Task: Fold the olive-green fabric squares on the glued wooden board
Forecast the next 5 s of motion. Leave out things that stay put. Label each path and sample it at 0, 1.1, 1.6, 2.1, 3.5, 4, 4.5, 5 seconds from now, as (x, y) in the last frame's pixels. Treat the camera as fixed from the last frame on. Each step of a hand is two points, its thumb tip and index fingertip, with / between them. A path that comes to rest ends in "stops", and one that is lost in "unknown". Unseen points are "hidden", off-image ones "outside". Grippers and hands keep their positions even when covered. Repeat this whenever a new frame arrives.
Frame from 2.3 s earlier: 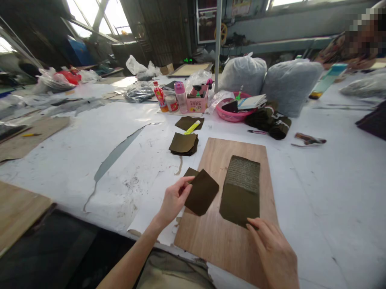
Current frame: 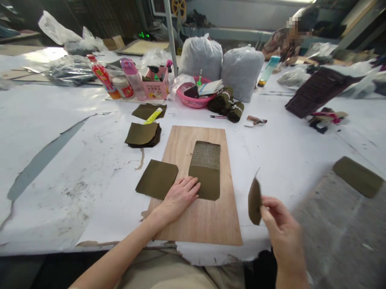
olive-green fabric square: (255, 201) (196, 232) (196, 235) (195, 235) (196, 235) (195, 233) (200, 208) (199, 222)
left hand: (198, 193)/(200, 185) (192, 214)/(193, 213) (198, 209)/(202, 204) stops
right hand: (258, 205)/(258, 204) (207, 210)/(209, 213) (206, 211)/(207, 212) (207, 213)/(204, 207) (208, 212)/(203, 207) (208, 212)/(203, 208) (209, 206)/(212, 215) (209, 211)/(205, 210)

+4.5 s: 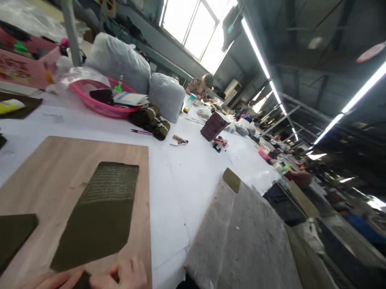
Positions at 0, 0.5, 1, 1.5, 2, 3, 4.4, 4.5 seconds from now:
olive-green fabric square: (83, 282) outside outside outside outside outside outside outside
right hand: (106, 265)/(109, 279) (102, 277)/(92, 282) (98, 285)/(89, 279) (99, 287)/(91, 283) outside/(98, 286) outside outside outside

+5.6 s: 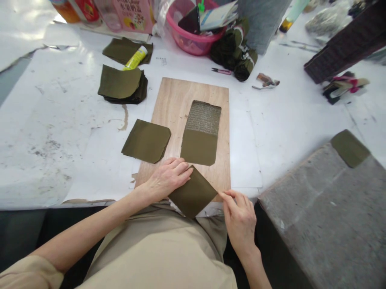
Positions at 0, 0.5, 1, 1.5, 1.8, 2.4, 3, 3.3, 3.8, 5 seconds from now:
olive-green fabric square: (193, 192) (191, 204) (151, 145) (150, 140) (146, 141) stops
olive-green fabric square: (199, 147) (199, 147) (199, 147) (199, 147) (199, 143) (201, 142) (254, 167) (198, 183) (189, 194) (190, 198)
left hand: (189, 176)/(192, 172) (200, 184)/(202, 180) (140, 137)/(144, 132) (133, 133)/(136, 126) (137, 135)/(136, 131) (185, 153)/(193, 150) (190, 152)/(192, 148) (190, 175)/(187, 176) (184, 192)/(189, 183) (188, 179)/(194, 170)
right hand: (225, 199)/(219, 191) (205, 188)/(211, 192) (210, 174)/(210, 170) (197, 161)/(195, 155) (199, 158)/(194, 159) (205, 156)/(201, 155) (249, 174)/(246, 174) (195, 198)/(190, 202) (201, 177)/(202, 174) (204, 180)/(198, 174)

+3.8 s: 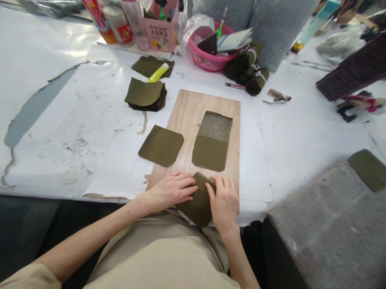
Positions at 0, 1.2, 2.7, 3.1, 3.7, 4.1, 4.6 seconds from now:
left hand: (192, 198)/(198, 189) (197, 185)/(203, 177) (196, 182)/(201, 175) (192, 180)/(198, 173) (196, 187)/(204, 180) (198, 187)/(206, 182) (202, 189)/(211, 184)
right hand: (210, 184)/(211, 181) (212, 188)/(207, 181) (212, 188)/(206, 180) (212, 187)/(206, 181) (217, 193)/(211, 187) (218, 194)/(212, 187) (222, 198)/(216, 191)

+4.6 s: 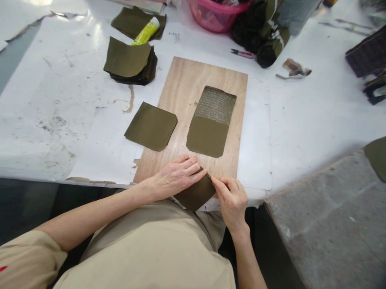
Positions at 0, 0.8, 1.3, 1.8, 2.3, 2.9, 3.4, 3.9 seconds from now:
olive-green fabric square: (195, 190) (197, 192) (196, 192) (198, 191) (195, 188) (190, 188) (190, 192) (156, 131)
left hand: (196, 175)/(206, 171) (201, 178)/(209, 175) (203, 180)/(214, 180) (203, 183)/(217, 183) (189, 172)/(197, 166) (187, 166)/(191, 163) (199, 174)/(202, 171) (145, 124)/(151, 123)
right hand: (218, 185)/(212, 177) (221, 189)/(216, 182) (223, 191)/(217, 182) (229, 197)/(220, 187) (228, 197)/(220, 187) (208, 176)/(213, 181) (205, 178)/(212, 183) unknown

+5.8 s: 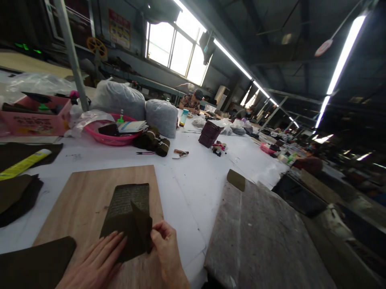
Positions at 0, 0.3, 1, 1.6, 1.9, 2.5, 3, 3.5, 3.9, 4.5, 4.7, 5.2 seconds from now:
olive-green fabric square: (139, 226) (133, 248) outside outside outside outside stops
left hand: (114, 261)/(123, 244) (123, 256)/(129, 239) outside outside outside/(123, 282) outside/(120, 287) outside/(119, 288) outside/(118, 286) outside/(118, 284) outside/(114, 285) outside/(113, 282) outside/(112, 287)

